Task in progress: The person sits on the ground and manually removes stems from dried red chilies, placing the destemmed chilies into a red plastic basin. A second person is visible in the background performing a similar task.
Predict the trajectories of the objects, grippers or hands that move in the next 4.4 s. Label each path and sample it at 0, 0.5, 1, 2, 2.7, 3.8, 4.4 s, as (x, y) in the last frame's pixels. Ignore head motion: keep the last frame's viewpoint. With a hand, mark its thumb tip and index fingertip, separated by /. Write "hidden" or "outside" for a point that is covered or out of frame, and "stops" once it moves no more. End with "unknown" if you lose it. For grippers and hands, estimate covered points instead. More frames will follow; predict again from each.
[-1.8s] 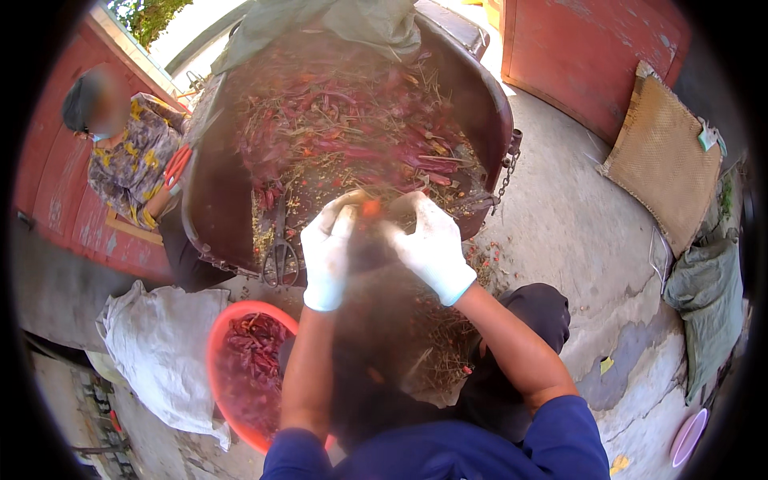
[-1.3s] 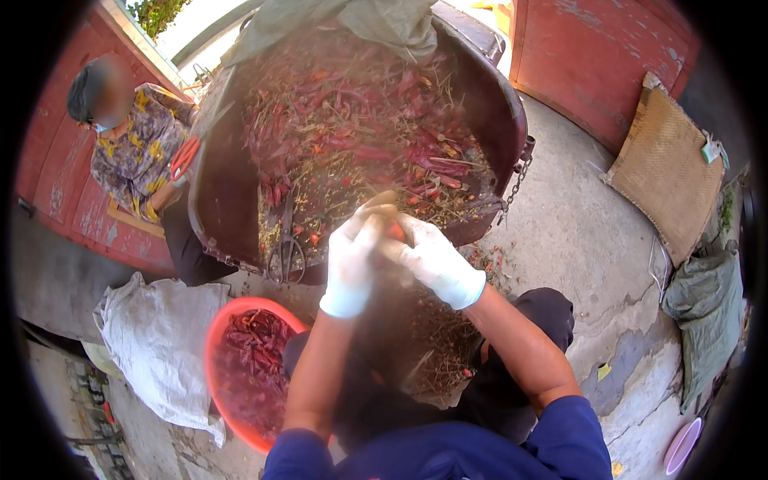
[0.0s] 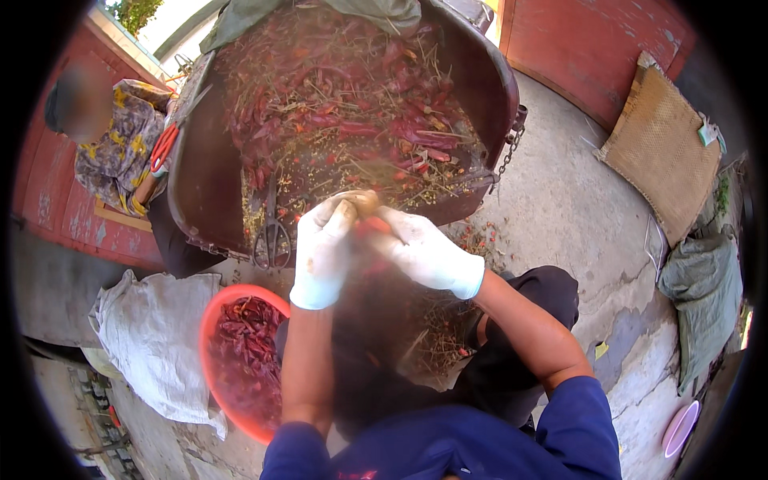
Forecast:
bunch of dried red chilies: (376, 226) (379, 228) (395, 237) (417, 208) (424, 223) (447, 180) (421, 218)
long dark red dried chili: hidden hidden hidden hidden hidden (415, 182) (412, 252)
left hand: (351, 207)/(364, 203) (350, 198)/(368, 207) (372, 167)/(364, 164) (384, 212)/(380, 209) (338, 168)/(355, 186) (395, 217)/(396, 205) (373, 221)/(374, 203)
right hand: (370, 239)/(362, 225) (371, 249)/(375, 252) (375, 268)/(391, 251) (392, 207)/(389, 198) (392, 230)/(391, 232) (420, 171)/(418, 174) (396, 224)/(393, 234)

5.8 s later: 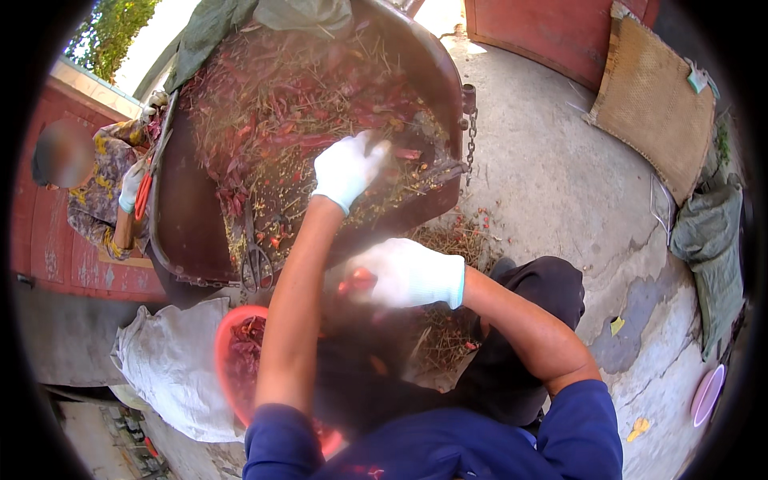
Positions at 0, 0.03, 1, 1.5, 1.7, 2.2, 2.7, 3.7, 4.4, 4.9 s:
bunch of dried red chilies: (358, 281) (358, 280) (373, 211) (376, 222) (371, 232) (366, 244) (360, 260) (384, 206) (364, 221) (366, 207)
left hand: (381, 146)/(366, 135) (380, 147)/(365, 138) (355, 254)/(358, 242) (334, 233)/(332, 216) (340, 237)/(339, 225) (336, 232)/(337, 229) (325, 206)/(323, 205) (338, 230)/(342, 213) (305, 151)/(297, 148) (331, 226)/(310, 202)
right hand: (354, 297)/(361, 286) (354, 294)/(361, 285) (342, 230)/(349, 218) (357, 236)/(356, 210) (354, 243)/(354, 216) (342, 262)/(348, 252) (337, 276)/(327, 261) (345, 220)/(353, 205) (335, 238)/(342, 220) (333, 217)/(339, 198)

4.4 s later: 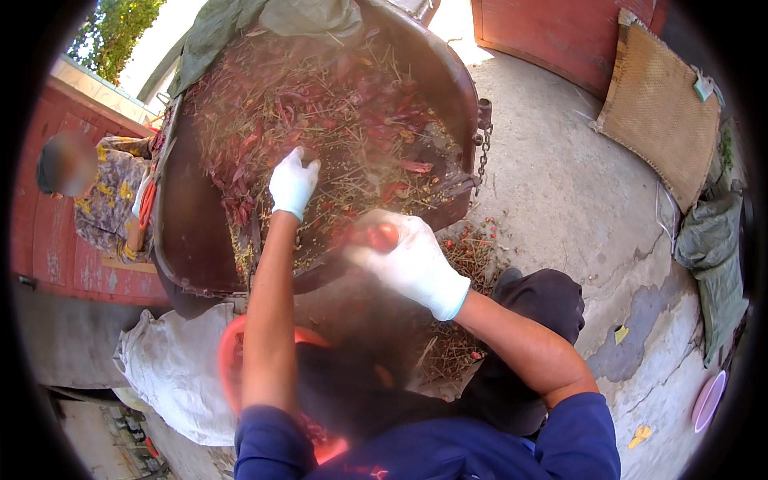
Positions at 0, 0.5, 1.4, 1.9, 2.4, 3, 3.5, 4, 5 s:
bunch of dried red chilies: (377, 236) (379, 222) (382, 258) (374, 288) (369, 283) (396, 226) (380, 255) (383, 264) (363, 261)
purplish red dried chili: hidden hidden hidden hidden hidden hidden hidden (388, 207) (352, 300)
left hand: (315, 160)/(306, 156) (342, 239)/(322, 215) (347, 254)/(353, 250) (331, 225)/(343, 221) (377, 135)/(374, 106) (326, 175)/(325, 165) (344, 245)/(340, 233) (339, 230)/(352, 245) (310, 264)/(316, 244)
right hand: (348, 253)/(355, 234) (346, 233)/(351, 212) (354, 282)/(359, 284) (369, 295)/(367, 282) (358, 297)/(350, 274) (364, 240)/(367, 197) (369, 250)/(365, 233) (369, 257)/(371, 247) (334, 282)/(337, 279)

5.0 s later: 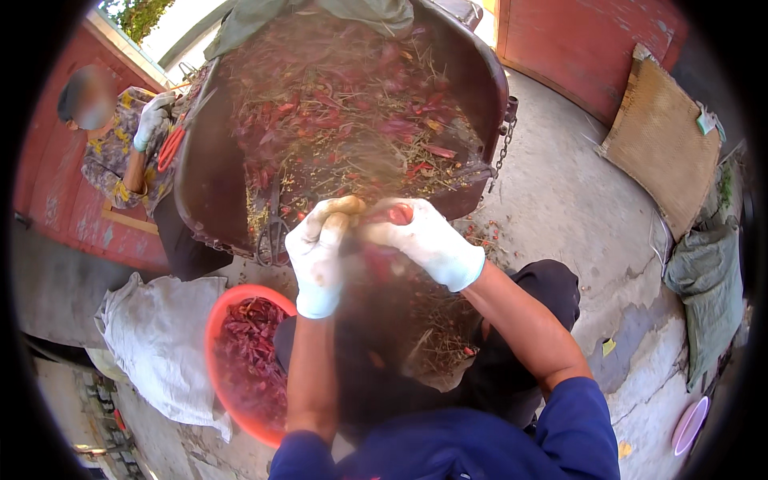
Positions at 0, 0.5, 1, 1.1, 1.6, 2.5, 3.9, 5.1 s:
bunch of dried red chilies: (395, 217) (412, 234) (410, 248) (414, 245) (429, 195) hidden hidden hidden
purplish red dried chili: (378, 254) (391, 231) (385, 201) (387, 199) hidden hidden hidden hidden
handful of dark red dried chilies: hidden hidden hidden hidden hidden hidden (339, 219) (337, 191)
left hand: (344, 213)/(349, 199) (371, 201)/(382, 203) (384, 219)/(384, 234) (376, 212)/(384, 234) (354, 201)/(355, 207) (376, 215)/(376, 211) (332, 204)/(342, 187) (350, 188)/(347, 177)
right hand: (365, 232)/(365, 234) (394, 247)/(400, 240) (401, 243)/(405, 231) (397, 240)/(401, 228) (406, 188)/(408, 181) (413, 132)/(406, 125) (407, 132)/(411, 127) (364, 194)/(361, 177)

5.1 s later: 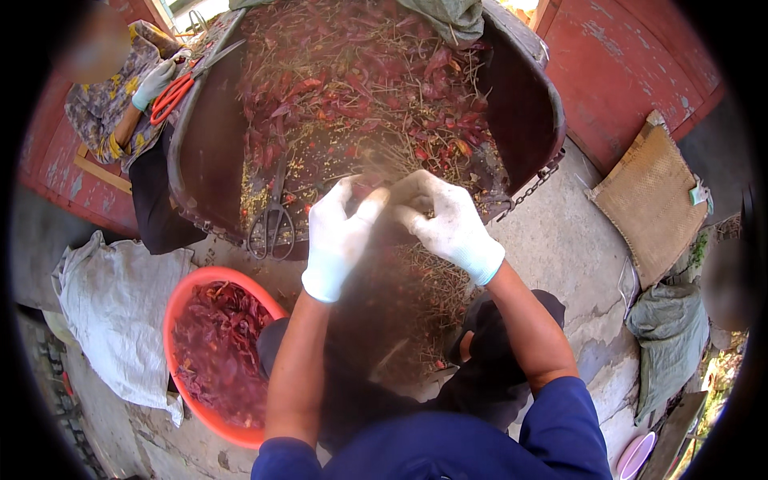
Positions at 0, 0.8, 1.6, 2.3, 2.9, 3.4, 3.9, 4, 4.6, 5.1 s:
handful of dark red dried chilies: (367, 194) (395, 229) (396, 226) (402, 233) (395, 237) (400, 248) (390, 235) (382, 233) (357, 234) (342, 233)
left hand: (382, 195)/(377, 180) (396, 223)/(408, 232) (408, 232)/(410, 241) (410, 244)/(401, 237) (398, 241)/(386, 235) (408, 260)/(401, 258) (406, 243)/(411, 224) (399, 236)/(400, 221) (354, 191)/(364, 216) (332, 179)/(349, 201)
right hand: (399, 205)/(398, 186) (409, 214)/(393, 199) (416, 212)/(398, 196) (403, 222)/(394, 224) (397, 212)/(394, 220) (398, 230)/(390, 231) (432, 174)/(424, 159) (430, 174)/(425, 163) (433, 168)/(426, 157) (443, 179)/(428, 170)

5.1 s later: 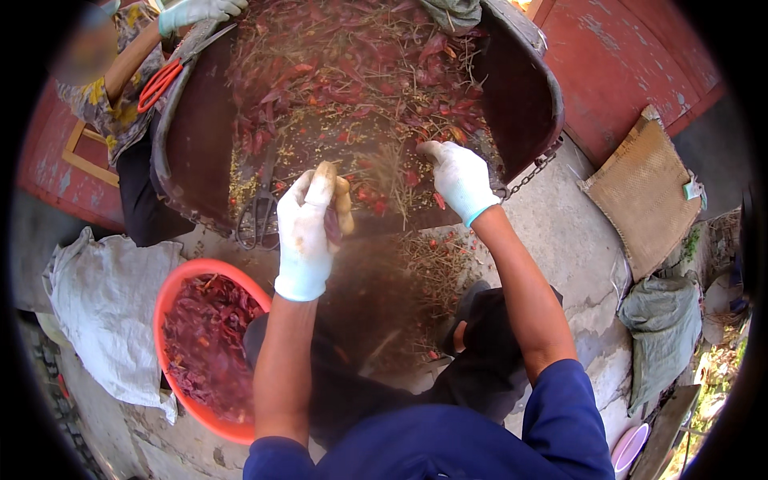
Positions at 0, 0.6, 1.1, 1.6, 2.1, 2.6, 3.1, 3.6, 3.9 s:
handful of dark red dried chilies: (332, 221) (354, 205) (373, 211) (368, 212) (376, 213) (352, 195) (368, 214) (378, 213) (369, 198)
small red dried chili: (426, 152) (400, 179) (391, 200) (384, 197) hidden hidden hidden hidden hidden
small orange-red dried chili: hidden hidden hidden hidden (450, 137) (417, 163) (391, 206) (390, 205) (374, 188)
left hand: (322, 165)/(340, 187) (365, 187)/(363, 173) (383, 212)/(378, 208) (388, 211)/(383, 203) (384, 214)/(389, 200) (370, 184)/(368, 182) (397, 212)/(389, 203) (392, 208)/(389, 207) (378, 201)/(381, 196)
right hand: (435, 166)/(419, 157) (411, 179)/(404, 173) (392, 203)/(402, 206) (404, 170)/(395, 192) (458, 146)/(450, 136) (429, 178)/(431, 161) (408, 214)/(401, 195) (405, 190)/(396, 192) (455, 128)/(450, 115)

